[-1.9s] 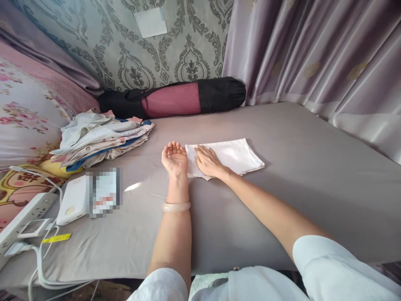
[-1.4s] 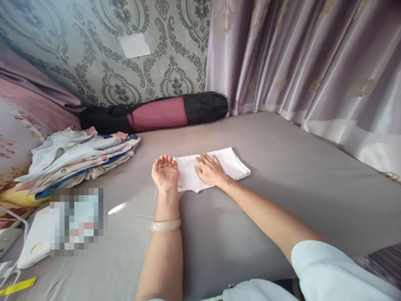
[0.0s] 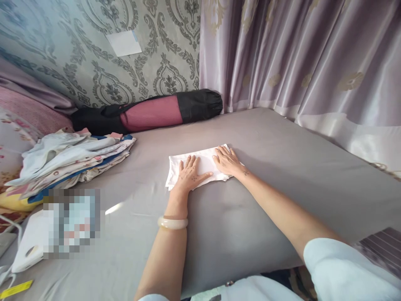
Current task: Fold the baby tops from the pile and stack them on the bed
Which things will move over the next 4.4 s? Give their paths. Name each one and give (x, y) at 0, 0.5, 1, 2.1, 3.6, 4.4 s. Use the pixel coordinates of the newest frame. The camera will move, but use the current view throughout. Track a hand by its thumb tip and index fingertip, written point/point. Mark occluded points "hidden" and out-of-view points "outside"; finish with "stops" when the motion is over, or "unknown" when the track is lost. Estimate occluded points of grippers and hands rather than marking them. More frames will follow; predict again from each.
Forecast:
folded plain white garment: (205, 166) (205, 166) (205, 166) (204, 169) (324, 139) (310, 151)
left hand: (211, 172)/(201, 158) (213, 175)/(202, 158) (215, 180)/(204, 159) (176, 166)/(172, 170) (281, 142)/(272, 148) (284, 151)/(280, 156)
right hand: (214, 156)/(215, 149) (218, 153)/(221, 147) (208, 164)/(208, 155) (227, 152)/(227, 155) unknown

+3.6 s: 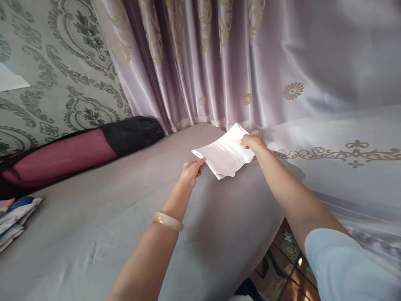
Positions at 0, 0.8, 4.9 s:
folded plain white garment: (226, 153) (233, 157) (205, 171)
white baby top with bear print: (11, 217) hidden outside
left hand: (208, 157)/(205, 163) (219, 161)/(217, 166) outside

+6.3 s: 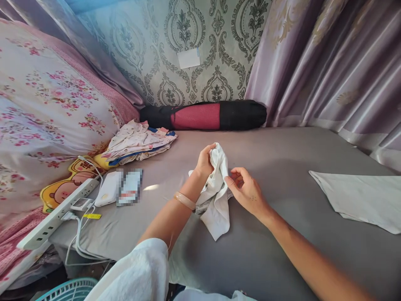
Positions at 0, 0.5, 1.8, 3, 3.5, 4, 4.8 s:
white baby top with bear print: (214, 192) (220, 191) (245, 185) (251, 146) (229, 137) (237, 145) (242, 154)
left hand: (217, 145)/(216, 150) (225, 171)/(222, 163) (211, 147)/(209, 148) (196, 105)/(198, 107) (191, 95)/(193, 93) (199, 103)/(202, 106) (189, 104)/(194, 102)
right hand: (227, 176)/(230, 173) (239, 167)/(241, 167) (290, 165)/(284, 165) (298, 99)/(289, 108) (301, 92)/(291, 101) (297, 101)/(288, 107) (332, 107)/(313, 108)

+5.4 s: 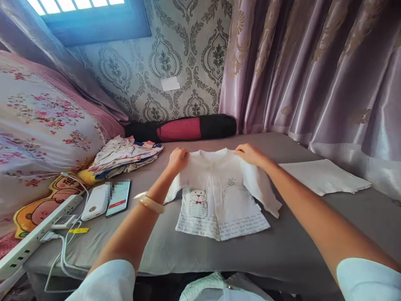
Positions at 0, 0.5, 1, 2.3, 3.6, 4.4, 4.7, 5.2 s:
white baby top with bear print: (218, 192) (216, 195) (213, 181) (213, 178) stops
left hand: (187, 153)/(189, 156) (191, 164)/(192, 165) (190, 156)/(191, 157) (185, 162)/(179, 168) (166, 164)/(166, 166) (206, 166)/(204, 161) (206, 165)/(202, 159) (189, 184)/(188, 175)
right hand: (236, 151)/(235, 155) (230, 162)/(229, 165) (226, 155)/(225, 157) (238, 164)/(238, 168) (258, 161)/(255, 162) (213, 163)/(214, 158) (213, 162)/(214, 157) (238, 170)/(235, 170)

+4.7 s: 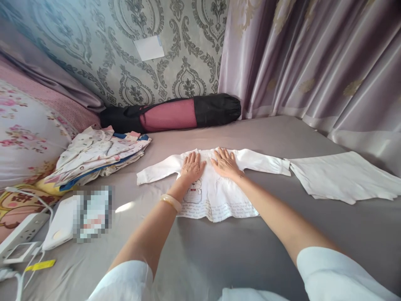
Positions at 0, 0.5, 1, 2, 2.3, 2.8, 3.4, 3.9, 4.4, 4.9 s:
left hand: (204, 162)/(199, 154) (183, 191)/(182, 178) (176, 192)/(176, 200) (201, 218)/(202, 206) (208, 207)/(207, 205) (210, 212)/(209, 215) (223, 211)/(221, 193) (224, 212)/(221, 193) (211, 199)/(207, 185) (210, 201)/(194, 179)
right hand: (212, 159)/(214, 151) (245, 172)/(240, 170) (244, 192)/(255, 202) (234, 212)/(225, 205) (228, 212)/(220, 212) (225, 199)/(228, 209) (226, 202)/(220, 188) (214, 165)/(217, 156) (204, 155)/(203, 152) (196, 150)/(194, 150)

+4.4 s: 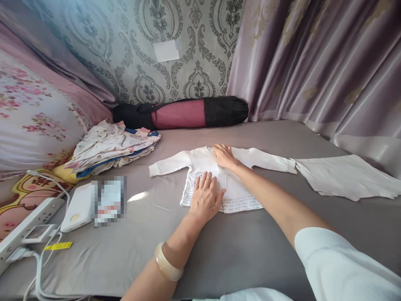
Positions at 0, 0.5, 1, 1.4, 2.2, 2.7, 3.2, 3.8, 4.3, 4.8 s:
left hand: (224, 191)/(218, 179) (222, 194)/(204, 174) (220, 194)/(203, 174) (218, 195)/(204, 175) (228, 204)/(223, 186) (227, 200)/(224, 186) (233, 173)/(234, 170) (247, 164)/(243, 154) (253, 169)/(245, 150) unknown
right hand: (215, 152)/(212, 150) (206, 147)/(203, 147) (211, 148)/(208, 143) (221, 162)/(223, 154) (236, 203)/(229, 194) (278, 160)/(273, 157) (276, 160)/(278, 156) (278, 142)/(277, 141) (255, 135)/(258, 133) (236, 144)/(237, 141)

